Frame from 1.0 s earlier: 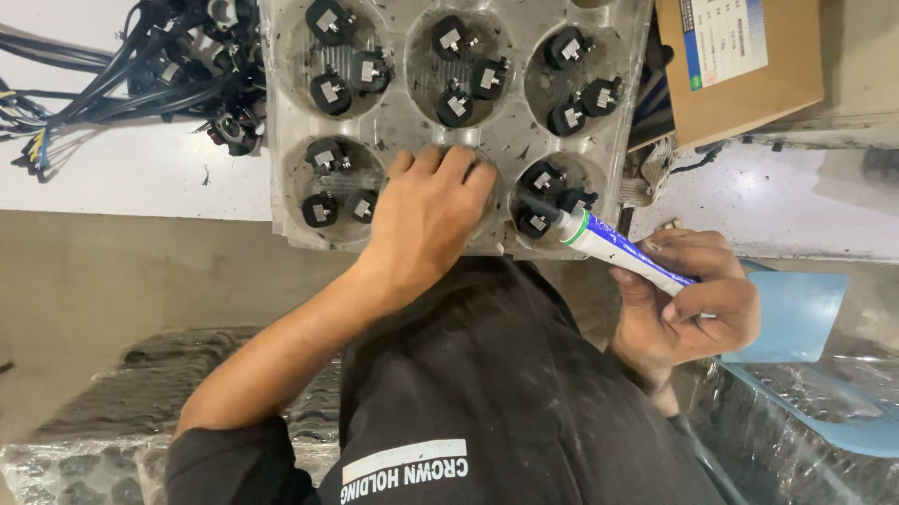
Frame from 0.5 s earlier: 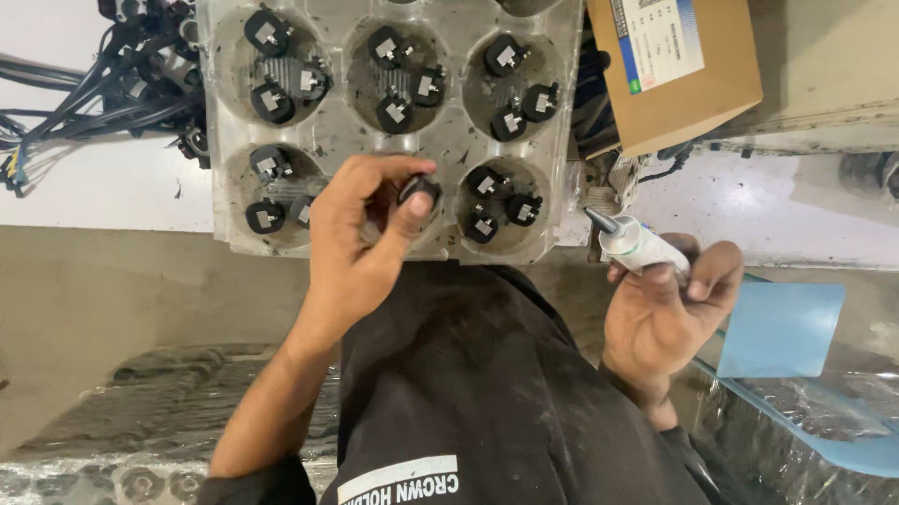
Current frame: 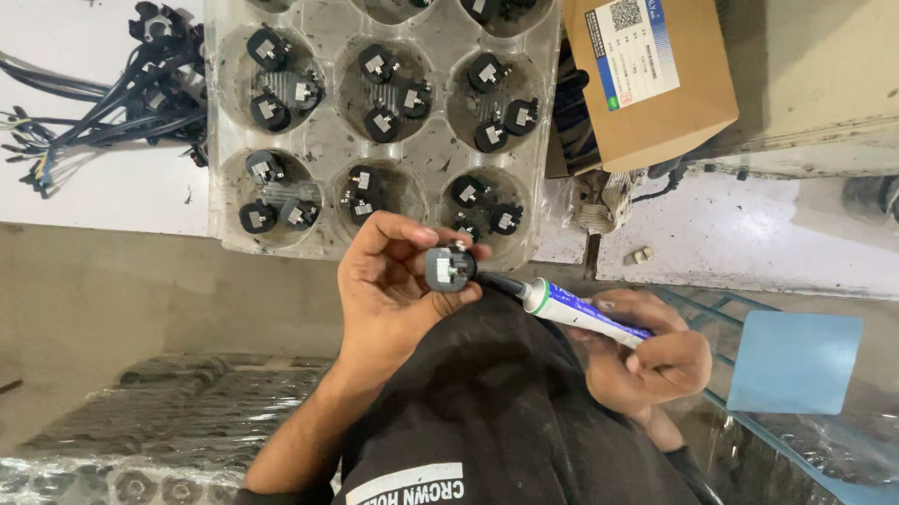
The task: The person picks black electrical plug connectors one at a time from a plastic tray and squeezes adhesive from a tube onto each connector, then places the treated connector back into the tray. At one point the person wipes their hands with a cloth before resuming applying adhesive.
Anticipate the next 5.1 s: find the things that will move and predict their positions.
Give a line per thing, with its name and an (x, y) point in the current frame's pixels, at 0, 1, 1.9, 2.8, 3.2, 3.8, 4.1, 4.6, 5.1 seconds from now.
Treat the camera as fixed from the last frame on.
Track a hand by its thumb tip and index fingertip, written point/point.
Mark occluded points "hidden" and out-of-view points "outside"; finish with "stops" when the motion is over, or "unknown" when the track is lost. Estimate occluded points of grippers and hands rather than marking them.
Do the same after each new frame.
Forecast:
blue and white adhesive tube: (580, 311) (548, 328) (568, 326) (592, 314) (593, 318) (639, 277) (625, 276) (626, 262) (631, 256)
black plug connector: (449, 268) (447, 267) (473, 268) (501, 278) (503, 281) (383, 210) (413, 212) stops
left hand: (469, 293)/(430, 243) (449, 289)/(448, 238) (486, 292)/(477, 237) (492, 300)/(506, 257) (490, 297)/(510, 265) (392, 228)/(376, 190) (417, 229)/(408, 190) (397, 224)/(354, 198) (379, 237)/(349, 214)
right hand: (574, 320)/(638, 343) (567, 332)/(593, 367) (587, 330)/(622, 370) (619, 326)/(642, 356) (610, 319)/(645, 358) (633, 287)/(688, 319) (619, 282)/(673, 320) (622, 269)/(675, 304) (628, 268)/(681, 294)

